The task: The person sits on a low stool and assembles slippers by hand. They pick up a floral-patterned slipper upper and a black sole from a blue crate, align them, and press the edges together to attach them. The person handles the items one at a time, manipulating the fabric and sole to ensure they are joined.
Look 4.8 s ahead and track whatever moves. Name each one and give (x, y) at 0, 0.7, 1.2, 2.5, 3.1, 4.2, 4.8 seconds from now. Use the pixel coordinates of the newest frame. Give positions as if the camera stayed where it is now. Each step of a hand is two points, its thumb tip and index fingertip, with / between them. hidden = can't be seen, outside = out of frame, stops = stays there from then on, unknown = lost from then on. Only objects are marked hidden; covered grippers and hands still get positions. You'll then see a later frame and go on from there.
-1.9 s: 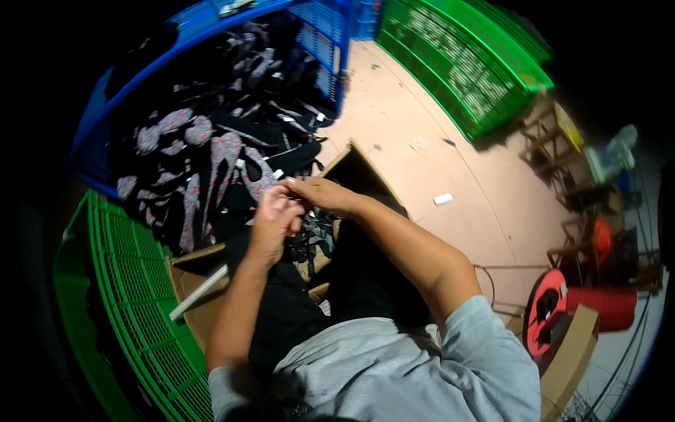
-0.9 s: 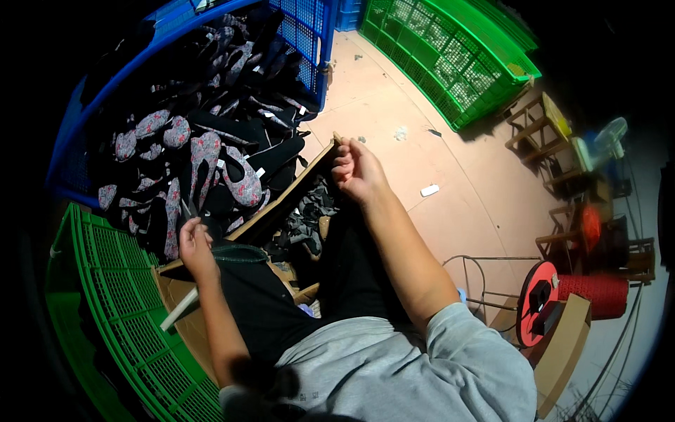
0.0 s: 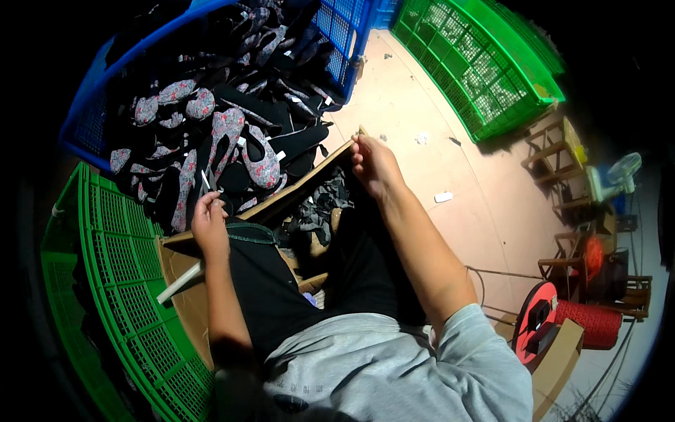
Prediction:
small metal thread snips: (209, 184) (212, 183) (211, 185) (226, 185) stops
left hand: (217, 200)/(219, 194) (219, 200)/(221, 193) (220, 201)/(221, 193) (228, 202)/(231, 195) (233, 200)/(234, 192) stops
right hand: (358, 138)/(353, 141) (350, 142)/(346, 145) (345, 143)/(342, 145) (345, 150)/(343, 154) (342, 175)/(341, 174) (343, 134)/(341, 138) (354, 125)/(354, 129)

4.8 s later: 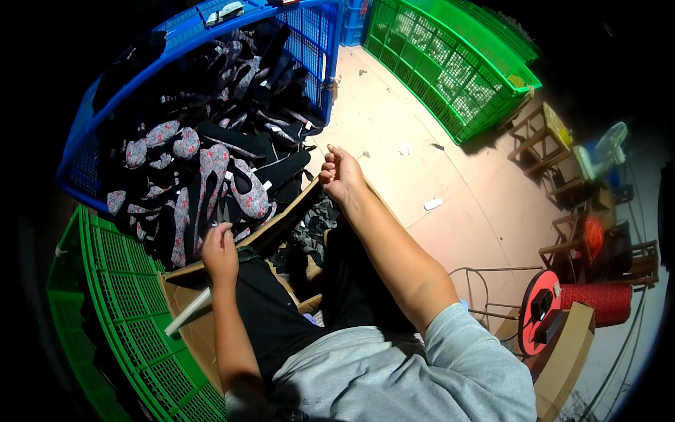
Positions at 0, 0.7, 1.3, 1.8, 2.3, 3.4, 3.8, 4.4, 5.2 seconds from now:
small metal thread snips: (223, 215) (225, 216) (223, 217) (226, 215) (225, 211) (261, 185) (273, 179) (299, 161) (282, 183)
left hand: (227, 231)/(229, 225) (228, 233)/(230, 225) (227, 234)/(229, 226) (229, 232)/(232, 224) (226, 229)/(226, 217) (447, 260)/(448, 246) (452, 260)/(438, 258) (461, 269)/(445, 270) (463, 267)/(438, 265)
right hand: (332, 147)/(333, 151) (317, 164)/(317, 167) (285, 206)/(282, 209) (304, 203)/(300, 198) (295, 209)/(297, 204) (260, 192)/(256, 209) (265, 184)/(259, 197) (292, 165)/(283, 175) (281, 181)/(273, 192)

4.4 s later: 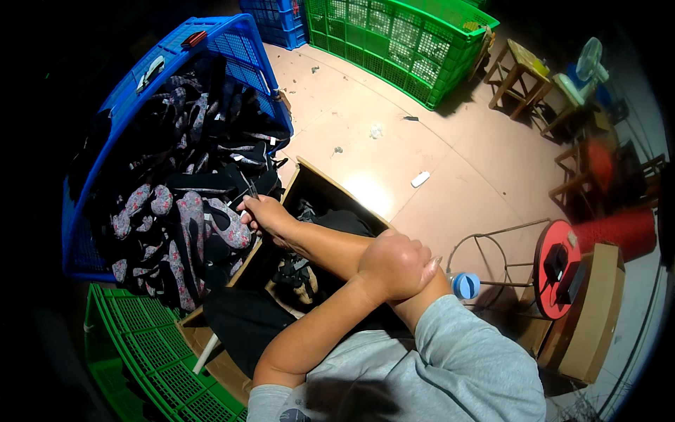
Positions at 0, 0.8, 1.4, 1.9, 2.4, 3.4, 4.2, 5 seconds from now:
small metal thread snips: (251, 191) (246, 215) (245, 215) (244, 211) (237, 222) (262, 190) (262, 190) (266, 185)
left hand: (436, 258)/(419, 263) (439, 254)/(416, 257) (439, 251)/(419, 254) (438, 252)/(417, 256) (436, 252)/(422, 253) (204, 276)/(200, 269) unknown
right hand: (244, 198)/(241, 209) (243, 215)/(241, 226) (244, 218)/(241, 229) (242, 219)/(239, 232) (235, 235)/(235, 239) (256, 197)/(253, 207) (256, 196)/(254, 204) (260, 192)/(258, 200)

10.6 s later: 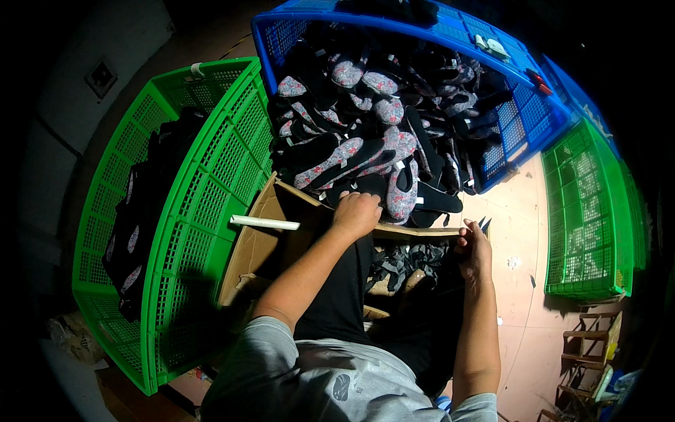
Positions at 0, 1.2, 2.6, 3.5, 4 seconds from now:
small metal thread snips: (483, 225) (476, 223) (459, 211) (454, 210) (453, 212)
left hand: (379, 211)/(375, 204) (386, 214)/(387, 207) (345, 122)/(347, 131) (356, 167)/(357, 161) (354, 139)/(349, 127)
right hand: (476, 222)/(466, 222) (467, 223)/(458, 223) (448, 211)/(439, 212) (443, 210)/(435, 211) (442, 211)/(433, 214)

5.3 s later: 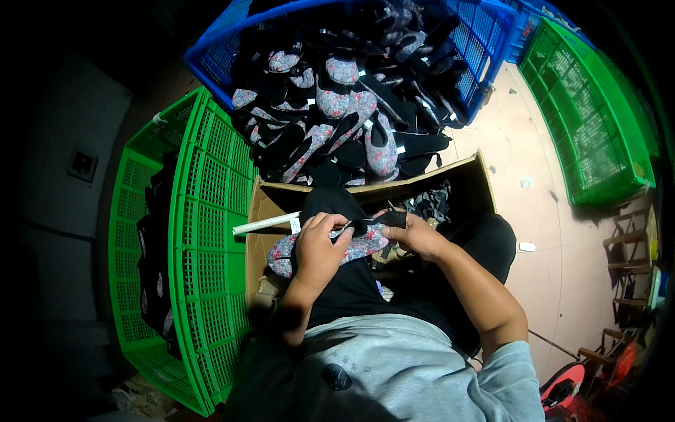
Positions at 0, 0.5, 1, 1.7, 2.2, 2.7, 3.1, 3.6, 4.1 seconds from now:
floral slipper with black sole: (329, 247) (328, 247) (336, 254) (343, 273) (348, 275) (349, 276) (350, 276) (348, 270) (347, 271)
left hand: (347, 231)/(342, 222) (352, 227)/(351, 221) (330, 249)/(326, 232) (362, 226)/(363, 218) (364, 230)/(365, 225) (366, 230)/(369, 221) (368, 232)/(367, 232) (353, 220)/(354, 222) (359, 219)/(359, 220)
right hand: (382, 231)/(375, 222) (383, 232)/(381, 230) (379, 225)/(378, 226) (372, 230)/(371, 226) (389, 211)/(385, 211) (381, 214)/(379, 218) (382, 211)/(381, 209) (389, 209)/(380, 213) (382, 234)/(386, 239)

